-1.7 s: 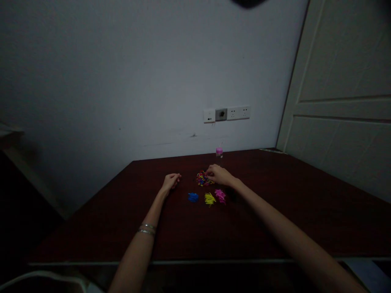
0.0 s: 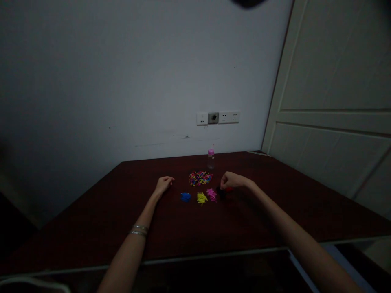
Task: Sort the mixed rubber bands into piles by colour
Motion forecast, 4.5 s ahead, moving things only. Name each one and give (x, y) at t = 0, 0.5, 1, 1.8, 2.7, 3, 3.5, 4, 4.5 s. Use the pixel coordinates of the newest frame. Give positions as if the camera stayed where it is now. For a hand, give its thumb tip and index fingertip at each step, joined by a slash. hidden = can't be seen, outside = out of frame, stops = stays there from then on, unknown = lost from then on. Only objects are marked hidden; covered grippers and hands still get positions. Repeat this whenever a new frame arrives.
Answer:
black rubber band: hidden hidden (193, 186) (192, 185) (206, 185) (206, 185) (221, 186) (219, 186) hidden
left hand: (172, 178)/(174, 180) (175, 179)/(176, 180) (192, 185)/(190, 185) (190, 184)/(191, 184) (204, 186)/(206, 187) (204, 186)/(205, 186) (187, 178)/(188, 178) (186, 179)/(187, 180) (189, 184)/(190, 184)
right hand: (224, 188)/(223, 190) (224, 174)/(222, 175) (231, 175)/(229, 175) (230, 176)/(228, 176) (210, 186)/(207, 183) (210, 184)/(209, 184) (222, 184)/(221, 186) (221, 183)/(220, 186) (223, 180)/(222, 182)

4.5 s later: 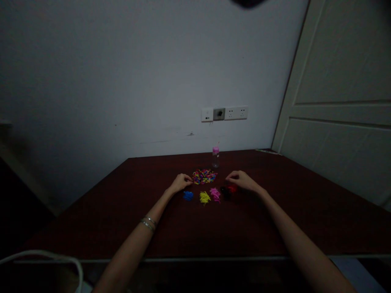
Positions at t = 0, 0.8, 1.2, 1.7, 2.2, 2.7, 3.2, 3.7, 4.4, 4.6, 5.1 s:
yellow rubber band: (195, 183) (196, 183) (202, 194) hidden hidden hidden hidden hidden hidden hidden hidden
blue rubber band: hidden hidden hidden hidden (213, 173) (214, 172) (211, 166) (208, 171) (186, 193) (186, 193) hidden
left hand: (192, 183)/(193, 182) (193, 183)/(194, 184) (201, 195)/(202, 195) (194, 179)/(194, 180) (188, 177)/(188, 179) (189, 178)/(189, 180) (198, 176)/(198, 175) (208, 173)/(208, 173) (186, 193)/(187, 194) (186, 193)/(187, 194) (185, 176)/(186, 178)
right hand: (228, 180)/(226, 181) (228, 181)/(226, 182) (228, 181)/(226, 183) (225, 178)/(222, 177) (215, 175)/(213, 174) (215, 174)/(215, 174) (214, 165)/(211, 166) (210, 169)/(208, 170) (216, 172)/(214, 174) stops

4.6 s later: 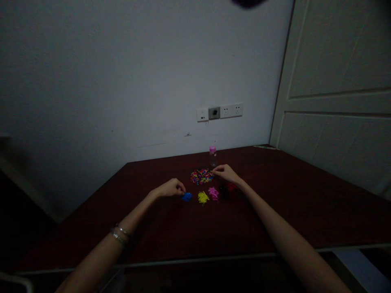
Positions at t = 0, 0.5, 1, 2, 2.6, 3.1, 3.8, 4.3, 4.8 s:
red rubber band: hidden hidden (193, 171) (207, 163) (211, 170) (225, 172) hidden hidden hidden
left hand: (184, 194)/(186, 195) (183, 178)/(185, 179) (195, 170)/(193, 172) (205, 163)/(206, 165) (207, 169)/(210, 172) (199, 173)/(200, 173) (188, 176)/(190, 176) stops
right hand: (214, 172)/(212, 174) (215, 171)/(214, 173) (217, 171)/(215, 172) (217, 164)/(214, 158) (214, 169)/(212, 168) (227, 173)/(227, 173) (236, 179)/(235, 177) stops

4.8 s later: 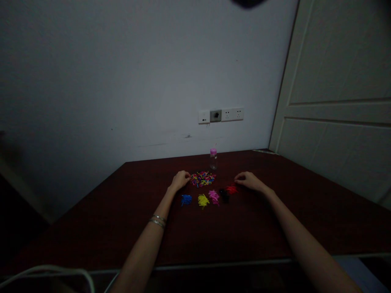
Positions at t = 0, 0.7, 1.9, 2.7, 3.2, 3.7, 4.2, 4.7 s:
red rubber band: (191, 177) (188, 173) (197, 176) (202, 176) (226, 181) hidden hidden hidden
left hand: (189, 179)/(191, 178) (186, 173)/(186, 173) (194, 177)/(196, 178) (197, 178)/(199, 178) (194, 176)/(195, 177) (193, 184)/(193, 184) (199, 188)/(195, 187) (195, 183)/(195, 184)
right hand: (237, 182)/(235, 181) (236, 181)/(234, 181) (199, 179)/(199, 178) (204, 177)/(204, 177) (229, 180)/(229, 182) (233, 179)/(231, 179) (226, 183)/(223, 183) (220, 181)/(217, 180)

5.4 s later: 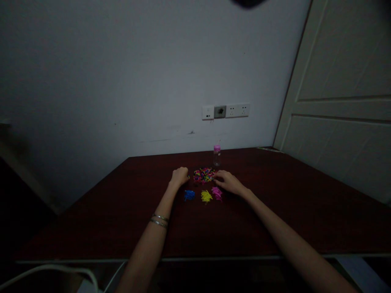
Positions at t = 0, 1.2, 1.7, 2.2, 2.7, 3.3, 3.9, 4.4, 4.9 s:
blue rubber band: hidden (201, 177) (201, 176) (203, 175) (201, 179) (197, 187) (192, 193) hidden hidden
left hand: (187, 177)/(186, 176) (199, 179)/(201, 180) (198, 179)/(200, 180) (197, 179)/(198, 180) (197, 180)/(199, 182) (190, 174)/(192, 175) (191, 176)/(192, 177) (193, 183)/(195, 183) (193, 183)/(195, 184)
right hand: (215, 181)/(212, 178) (203, 179)/(202, 177) (203, 178)/(202, 178) (207, 177)/(204, 172) (204, 179)/(203, 178) (200, 187)/(199, 187) (195, 194)/(192, 193) (223, 167)/(221, 167) (222, 166)/(221, 167)

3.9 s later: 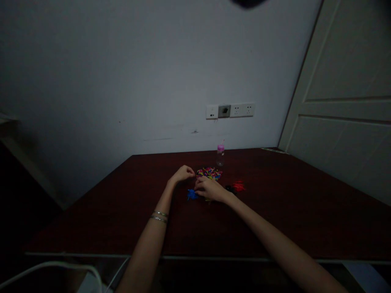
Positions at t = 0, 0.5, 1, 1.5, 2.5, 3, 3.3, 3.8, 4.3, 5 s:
red rubber band: hidden (197, 182) (198, 181) (212, 173) hidden hidden hidden hidden hidden hidden
pink rubber band: hidden hidden hidden hidden hidden hidden (200, 181) (200, 180) (200, 179) (214, 183)
left hand: (193, 175)/(195, 177) (196, 183)/(197, 182) (195, 183)/(197, 184) (211, 177)/(213, 178) (195, 176)/(195, 177) (192, 176)/(192, 177) (193, 178)/(193, 179) (198, 181)/(197, 181) (198, 179)/(199, 179) (213, 182)/(213, 184)
right hand: (197, 193)/(195, 192) (226, 167)/(224, 167) (226, 166)/(224, 167) (218, 176)/(214, 174) (237, 197)/(236, 197) (232, 188)/(232, 189) (224, 171)/(223, 174) (223, 175)/(222, 177) (224, 176)/(222, 177) (217, 184)/(216, 186)

